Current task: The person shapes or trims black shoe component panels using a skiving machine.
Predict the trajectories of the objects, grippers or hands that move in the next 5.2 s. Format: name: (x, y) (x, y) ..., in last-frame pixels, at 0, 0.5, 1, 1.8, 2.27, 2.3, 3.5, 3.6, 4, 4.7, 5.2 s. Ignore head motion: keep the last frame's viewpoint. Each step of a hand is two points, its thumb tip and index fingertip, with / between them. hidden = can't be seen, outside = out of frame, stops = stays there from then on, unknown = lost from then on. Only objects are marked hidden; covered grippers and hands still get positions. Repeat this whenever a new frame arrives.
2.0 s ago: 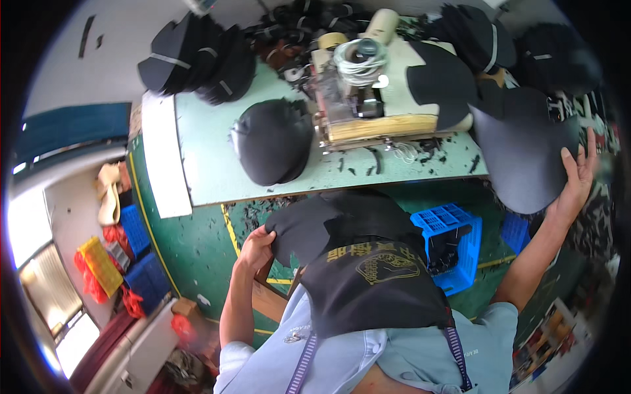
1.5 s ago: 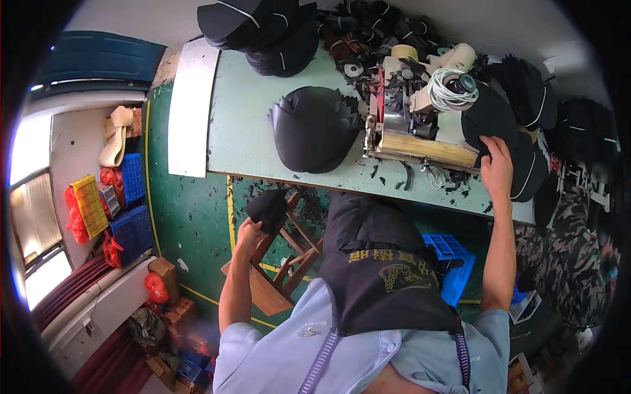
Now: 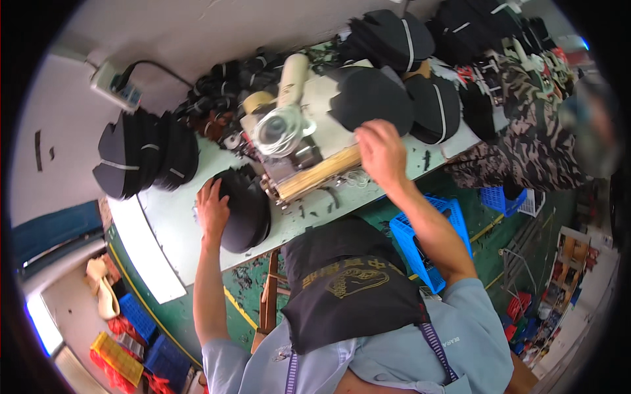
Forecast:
black shoe panel: (243, 209) (294, 221) (313, 204) (394, 135) (378, 108) (378, 108) hidden hidden hidden hidden hidden
black shoe panel: hidden (234, 210) (234, 210) (234, 210) (290, 223) (299, 219) (382, 104) (382, 104) (382, 104) (382, 104) hidden
black shoe panel: hidden hidden hidden hidden (220, 202) (220, 202) (220, 202) (244, 210) (311, 206) (378, 170) (382, 109)
left hand: (225, 199)/(218, 179) (274, 197)/(278, 191) (285, 176)/(282, 174) (245, 182)/(242, 171) (270, 199)/(271, 190) (274, 192)/(275, 185) (219, 195)/(214, 184) (233, 206)/(231, 197) (284, 175)/(280, 172) (249, 169)/(244, 159) (237, 207)/(234, 195)
right hand: (359, 142)/(359, 135) (320, 228)/(308, 216) (335, 186)/(325, 175) (418, 167)/(447, 136) (335, 214)/(323, 204) (332, 213)/(320, 204) (377, 172)/(367, 159) (351, 199)/(342, 191) (333, 187)/(324, 176) (413, 177)/(436, 148) (351, 204)/(340, 197)

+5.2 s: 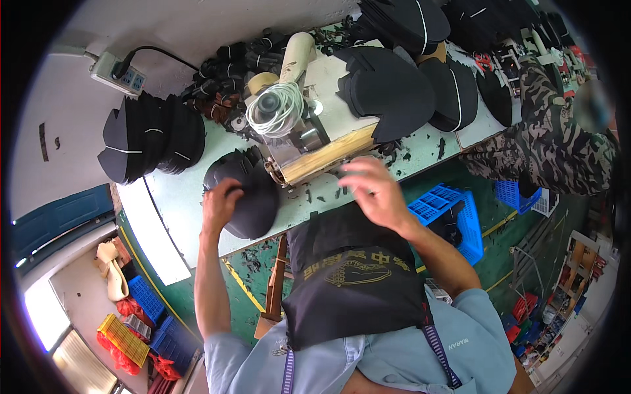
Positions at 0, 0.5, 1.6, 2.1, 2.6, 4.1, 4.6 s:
black shoe panel: (246, 197) (311, 194) (413, 116) (396, 91) (396, 91) hidden hidden
black shoe panel: hidden (228, 197) (228, 197) (268, 212) (312, 194) (396, 91) (396, 91)
black shoe panel: hidden hidden hidden (225, 179) (225, 179) (312, 192) (329, 188)
left hand: (240, 192)/(237, 180) (289, 160)/(286, 157) (238, 166)/(233, 153) (263, 189)/(265, 181) (291, 159)/(286, 156) (288, 159)/(284, 156) (298, 146)/(293, 146)
right hand: (357, 191)/(345, 184) (339, 177)/(333, 164) (440, 156)/(465, 127) (340, 206)/(327, 192) (337, 177)/(332, 168) (336, 176)/(327, 162) (363, 171)/(364, 149)

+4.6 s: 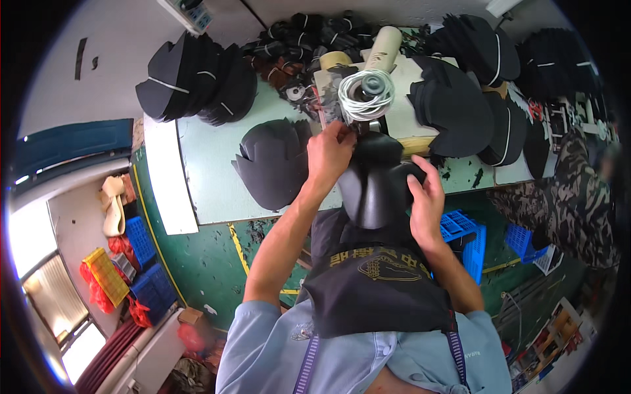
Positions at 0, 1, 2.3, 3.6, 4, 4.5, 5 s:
black shoe panel: (376, 184) (458, 111) hidden hidden hidden hidden hidden
black shoe panel: (273, 164) (363, 183) (457, 111) hidden hidden hidden hidden
black shoe panel: hidden (270, 159) (335, 194) (458, 113) (458, 113) (458, 113) hidden
black shoe panel: hidden hidden (266, 152) (289, 181) (361, 182) (382, 187) (458, 112)
black shoe panel: hidden hidden hidden hidden (271, 157) (271, 157) (284, 162)
left hand: (352, 134)/(346, 132) (339, 142)/(334, 140) (325, 159)/(327, 154) (289, 170)/(293, 163) (342, 142)/(338, 138) (334, 129)/(331, 127) (263, 153)/(262, 147)
right hand: (409, 177)/(416, 156) (385, 167)/(379, 154) (370, 201)/(361, 186) (390, 203)/(385, 194) (389, 166)/(387, 145) (424, 190)/(447, 163) (421, 190)/(412, 176)

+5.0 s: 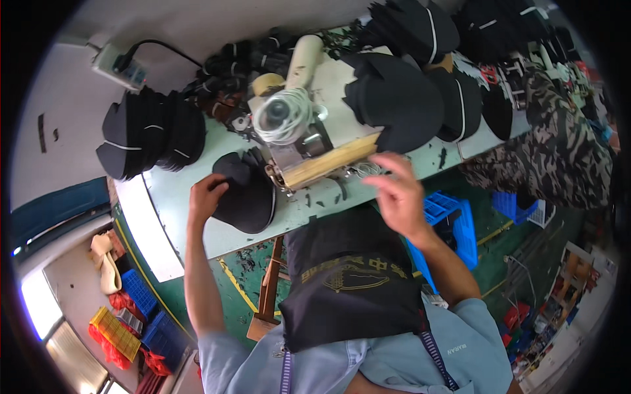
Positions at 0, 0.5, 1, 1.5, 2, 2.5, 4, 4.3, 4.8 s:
black shoe panel: (244, 193) (317, 193) (331, 193) (403, 101) (403, 101) (403, 101) hidden hidden hidden
black shoe panel: hidden (237, 195) (237, 195) (237, 195) (318, 196) (335, 194) (403, 103) hidden hidden
black shoe panel: hidden hidden hidden hidden (230, 191) (230, 191) (343, 191) (407, 100) (403, 104)
black shoe panel: hidden hidden hidden hidden hidden hidden (239, 190) (239, 190) (311, 198)
left hand: (225, 187)/(222, 181) (292, 160)/(289, 157) (299, 150)/(294, 149) (238, 182)/(233, 168) (289, 162)/(286, 158) (280, 150)/(279, 147) (277, 154)/(274, 151) (235, 182)/(230, 165) (286, 169)/(286, 165)
right hand: (380, 189)/(366, 179) (340, 184)/(336, 157) (362, 192)/(364, 166) (399, 171)/(387, 157) (342, 180)/(334, 167) (373, 195)/(392, 161) (385, 191)/(404, 159) (418, 164)/(406, 144) (339, 191)/(329, 177)

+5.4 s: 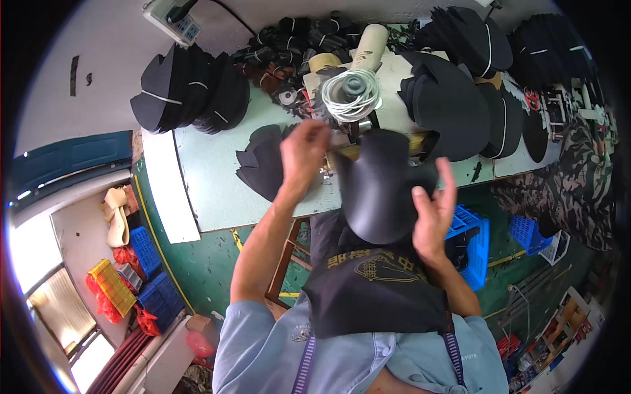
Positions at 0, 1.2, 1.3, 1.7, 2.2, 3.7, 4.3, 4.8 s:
black shoe panel: (381, 187) (448, 108) (448, 108) hidden hidden hidden hidden hidden
black shoe panel: (265, 162) (362, 182) (366, 182) (459, 102) (450, 112) hidden hidden hidden
black shoe panel: hidden (273, 165) (273, 165) (273, 165) (336, 199) (448, 109) stops
black shoe panel: hidden hidden hidden hidden (264, 156) (299, 196) (361, 183) (505, 124)
left hand: (321, 132)/(317, 127) (337, 136)/(330, 134) (340, 137)/(335, 135) (262, 148)/(256, 135) (318, 164)/(322, 157) (293, 172)/(296, 166) (336, 137)/(329, 136) (267, 142)/(261, 128)
right hand: (422, 188)/(445, 161) (393, 166)/(387, 151) (397, 183)/(398, 162) (490, 177)/(504, 156) (368, 202)/(366, 179) (370, 216)/(360, 205) (391, 163)/(382, 149) (496, 188)/(510, 167)

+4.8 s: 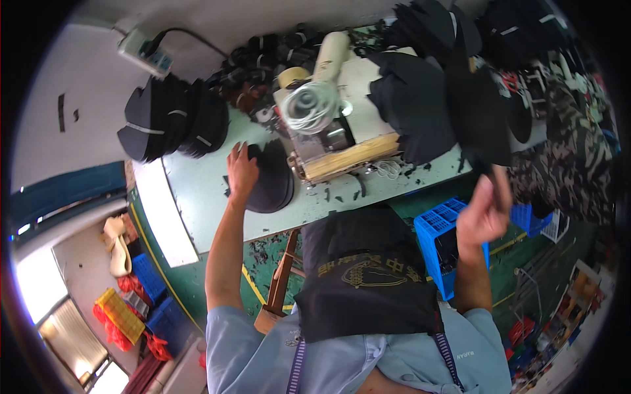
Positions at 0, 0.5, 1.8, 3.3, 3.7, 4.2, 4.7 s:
black shoe panel: (478, 113) (428, 109) hidden hidden hidden hidden hidden
black shoe panel: (266, 178) (309, 214) (426, 106) hidden hidden hidden hidden
black shoe panel: hidden (255, 165) (269, 183) (426, 110) (426, 110) (426, 110) hidden
black shoe panel: hidden hidden hidden (264, 185) (326, 197) (347, 186) (436, 112)
left hand: (254, 158)/(247, 145) (289, 177)/(293, 172) (250, 172)/(247, 163) (247, 174)/(241, 166) (306, 167)/(306, 162) (318, 145)/(312, 143) (248, 167)/(238, 154)
right hand: (477, 179)/(488, 156) (348, 219)/(337, 204) (422, 177)/(412, 162) (414, 185)/(404, 172) (354, 200)/(344, 187) (374, 175)/(369, 161) (464, 174)/(459, 146)

